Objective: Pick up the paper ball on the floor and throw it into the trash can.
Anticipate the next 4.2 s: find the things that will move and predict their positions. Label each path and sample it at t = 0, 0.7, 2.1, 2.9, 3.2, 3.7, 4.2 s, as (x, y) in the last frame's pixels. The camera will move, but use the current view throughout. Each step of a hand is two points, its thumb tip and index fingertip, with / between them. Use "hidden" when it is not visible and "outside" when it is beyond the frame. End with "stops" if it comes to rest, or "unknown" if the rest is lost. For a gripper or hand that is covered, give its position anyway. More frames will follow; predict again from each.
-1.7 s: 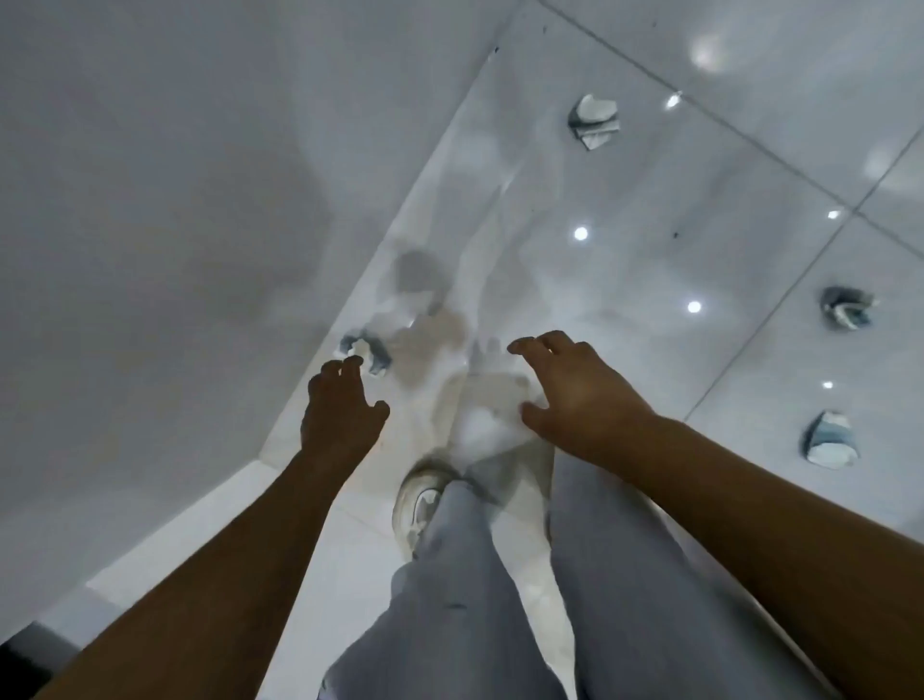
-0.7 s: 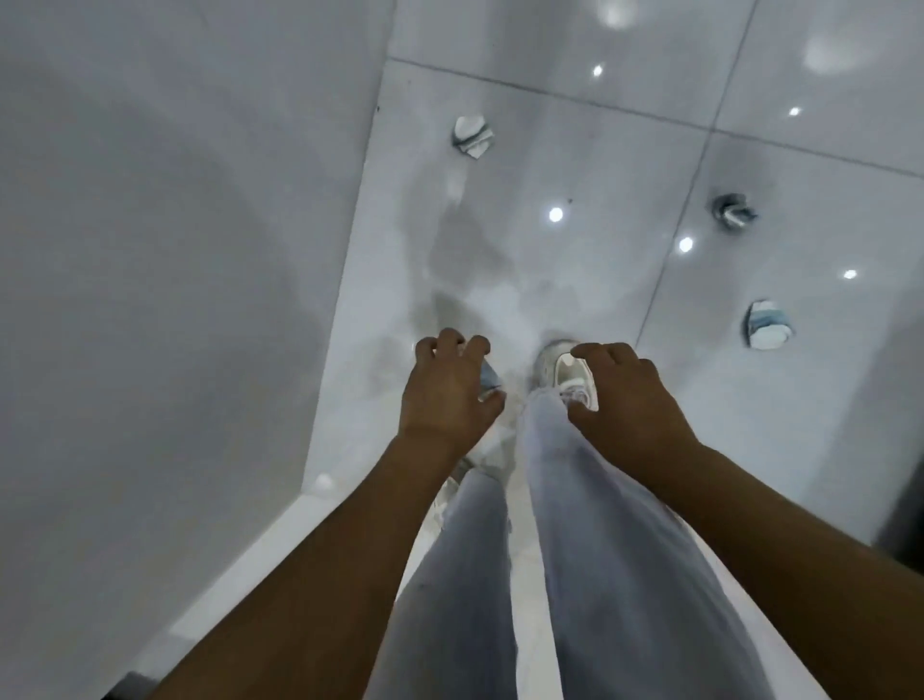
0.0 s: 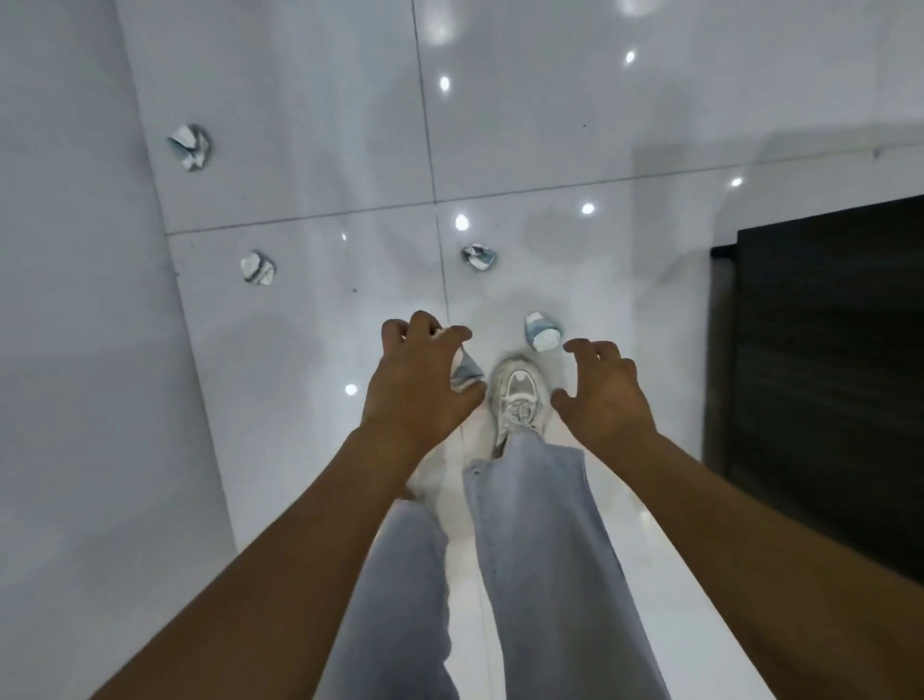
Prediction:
crumpled blue-white paper ball: (462, 368) (448, 309) hidden outside outside outside outside
crumpled blue-white paper ball: (543, 332) (536, 328) outside outside outside outside outside
left hand: (485, 378)/(467, 325) (461, 315)/(455, 285) unknown
right hand: (557, 388)/(571, 342) (519, 344)/(526, 309) unknown

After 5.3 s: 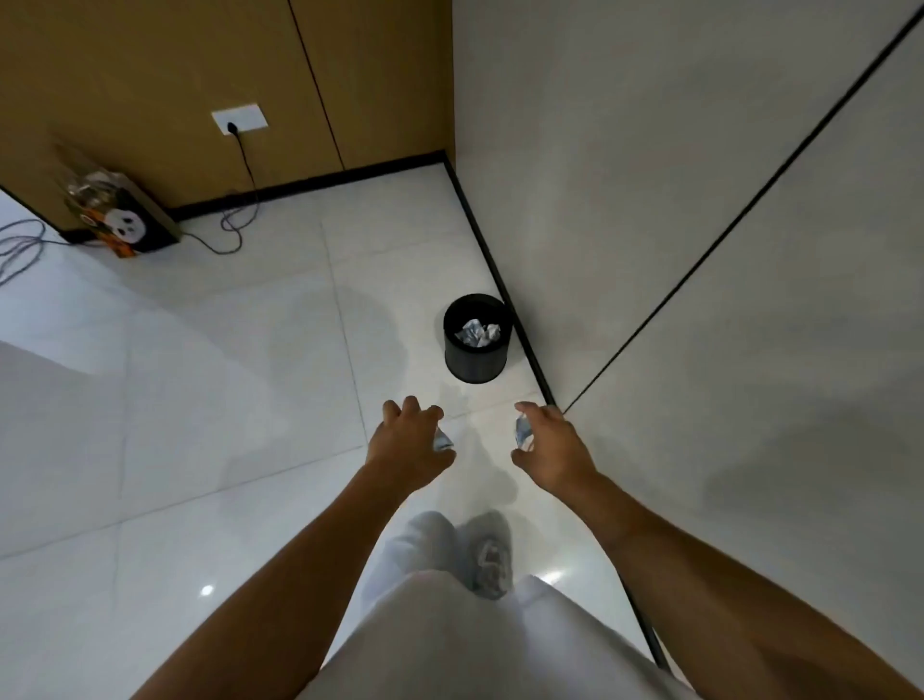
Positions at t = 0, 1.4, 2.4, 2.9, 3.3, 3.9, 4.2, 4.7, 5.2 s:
crumpled blue-white paper ball: (440, 440) (482, 271) hidden hidden hidden hidden hidden hidden hidden
crumpled blue-white paper ball: (524, 432) (475, 253) hidden hidden hidden hidden hidden hidden hidden
left hand: (453, 448)/(439, 411) (490, 272)/(476, 260) (365, 324)/(344, 335) (339, 644)/(317, 672) outside outside unknown
right hand: (514, 453)/(518, 407) (501, 276)/(505, 264) (377, 317)/(350, 312) (339, 611)/(294, 626) outside outside outside unknown

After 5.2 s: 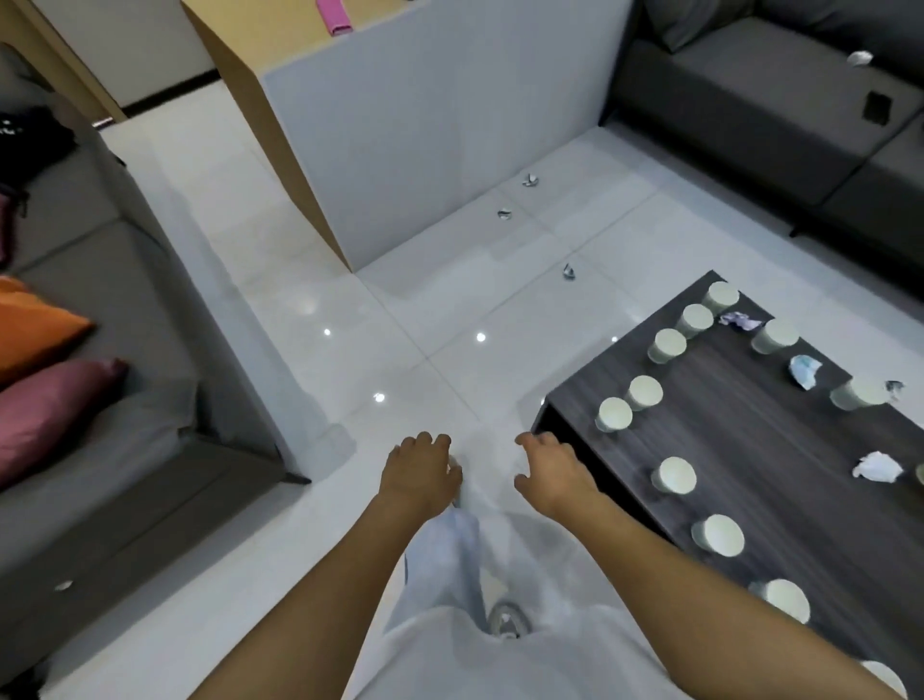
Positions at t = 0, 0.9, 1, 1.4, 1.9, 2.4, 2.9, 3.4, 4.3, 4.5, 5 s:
crumpled mostly white paper ball: (504, 214) (504, 214) (504, 214) (504, 214) (504, 214) (504, 214) (507, 213) (543, 202) (582, 229) (582, 209) (586, 128)
small crumpled blue-white paper ball: (567, 271) (567, 271) (567, 271) (567, 271) (567, 271) hidden hidden hidden (569, 266) (577, 240) (598, 148)
left hand: (456, 460)/(444, 440) (492, 156)/(486, 156) (498, 136)/(493, 138) (505, 92)/(502, 96) (515, 105)/(513, 109) (515, 190)/(516, 185) (511, 217)/(512, 209) (544, 203)/(547, 199) (582, 229)/(590, 228) (581, 210)/(590, 209) (583, 130)/(595, 130)
right hand: (521, 471)/(521, 436) (536, 182)/(543, 177) (542, 163)/(550, 158) (544, 117)/(551, 117) (550, 113)/(557, 115) (547, 186)/(549, 185) (543, 209)/(546, 208) (561, 226)/(567, 228) (564, 264)/(570, 264) (574, 239)/(580, 238) (594, 149)/(603, 148)

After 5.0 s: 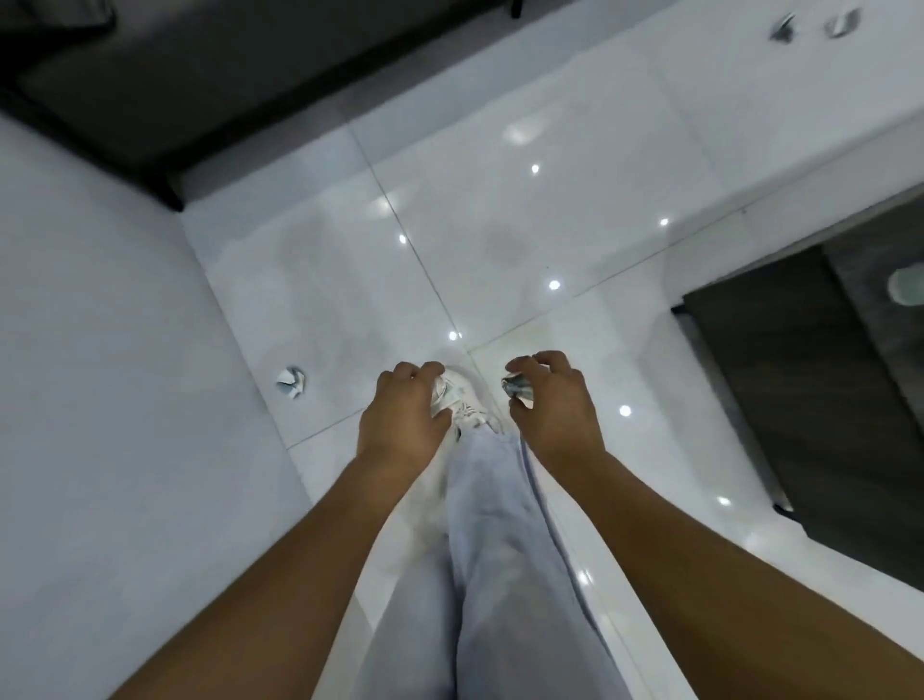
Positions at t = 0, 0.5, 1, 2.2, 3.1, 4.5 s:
crumpled mostly white paper ball: (437, 393) outside outside outside outside outside
small crumpled blue-white paper ball: (520, 387) outside outside outside outside outside
left hand: (446, 405)/(440, 367) outside/(890, 679) outside outside unknown
right hand: (519, 398)/(509, 367) outside outside outside unknown

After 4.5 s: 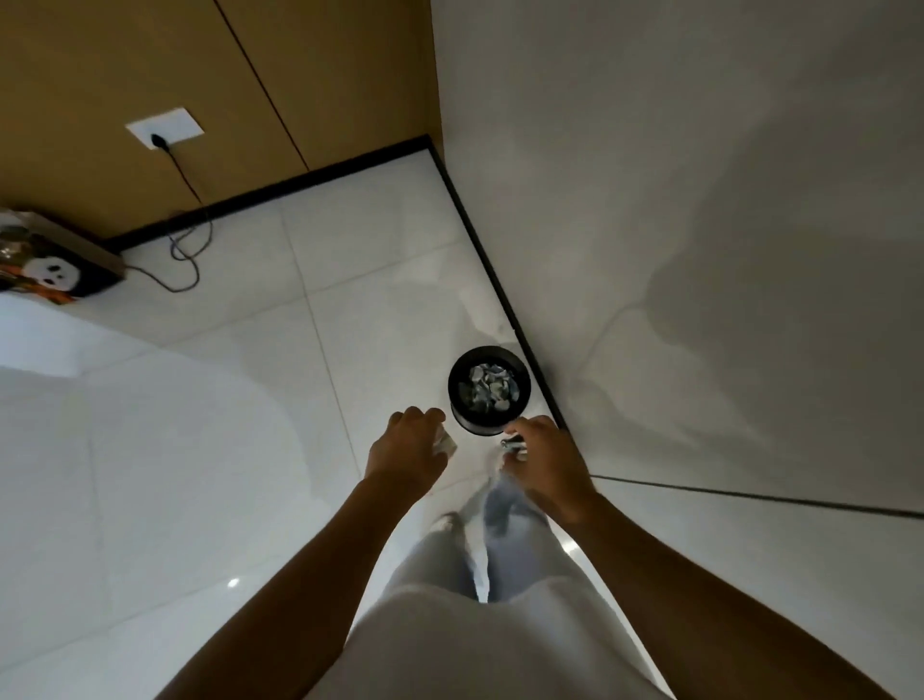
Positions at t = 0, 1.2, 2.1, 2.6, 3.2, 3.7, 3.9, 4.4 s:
crumpled mostly white paper ball: (443, 443) (498, 352) hidden hidden hidden hidden hidden hidden
left hand: (444, 443)/(442, 412) (498, 370)/(489, 347) (380, 484)/(362, 478) outside outside outside outside unknown
right hand: (505, 452)/(505, 427) (515, 381)/(518, 363) (422, 456)/(392, 433) outside outside outside outside unknown

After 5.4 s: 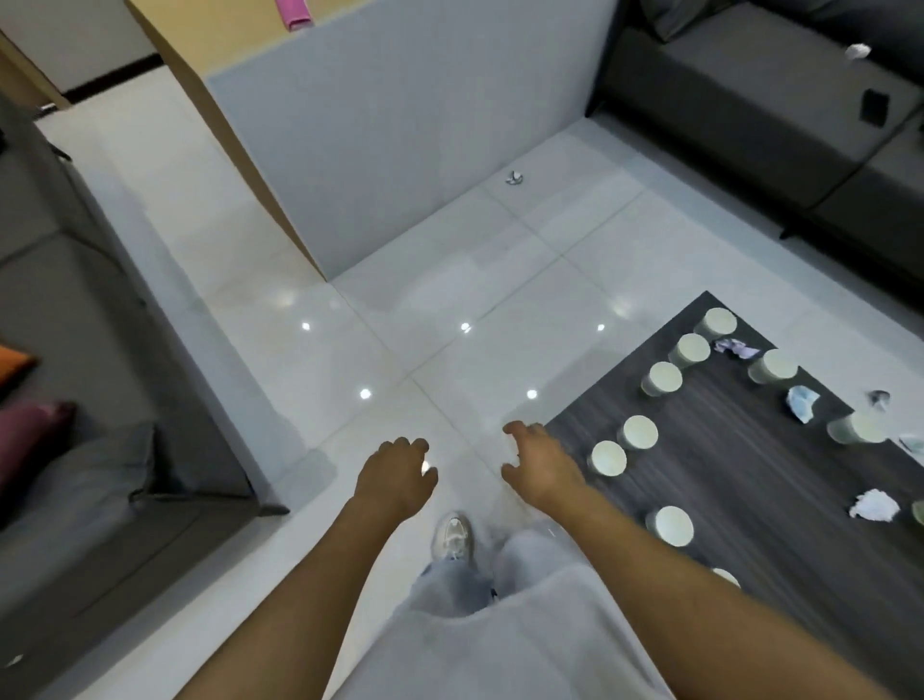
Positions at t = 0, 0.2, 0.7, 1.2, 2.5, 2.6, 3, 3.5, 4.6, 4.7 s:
crumpled blue-striped paper ball: (514, 178) (514, 178) (514, 178) (514, 178) (514, 178) (514, 178) (516, 177) (554, 148) (770, 98) (792, 108)
left hand: (434, 460)/(424, 439) (434, 370)/(427, 357) (473, 188)/(468, 185) (493, 83)/(491, 86) (538, 136)/(533, 135) (535, 150)/(531, 146) (525, 179)/(521, 168) (560, 148)/(559, 141) (772, 89)/(787, 96) (794, 100)/(809, 106)
right hand: (507, 462)/(507, 424) (499, 383)/(503, 355) (520, 205)/(526, 191) (532, 98)/(543, 93) (578, 127)/(582, 127) (575, 139)/(578, 137) (575, 156)/(574, 152) (589, 140)/(590, 138) (765, 124)/(775, 137) (784, 134)/(795, 148)

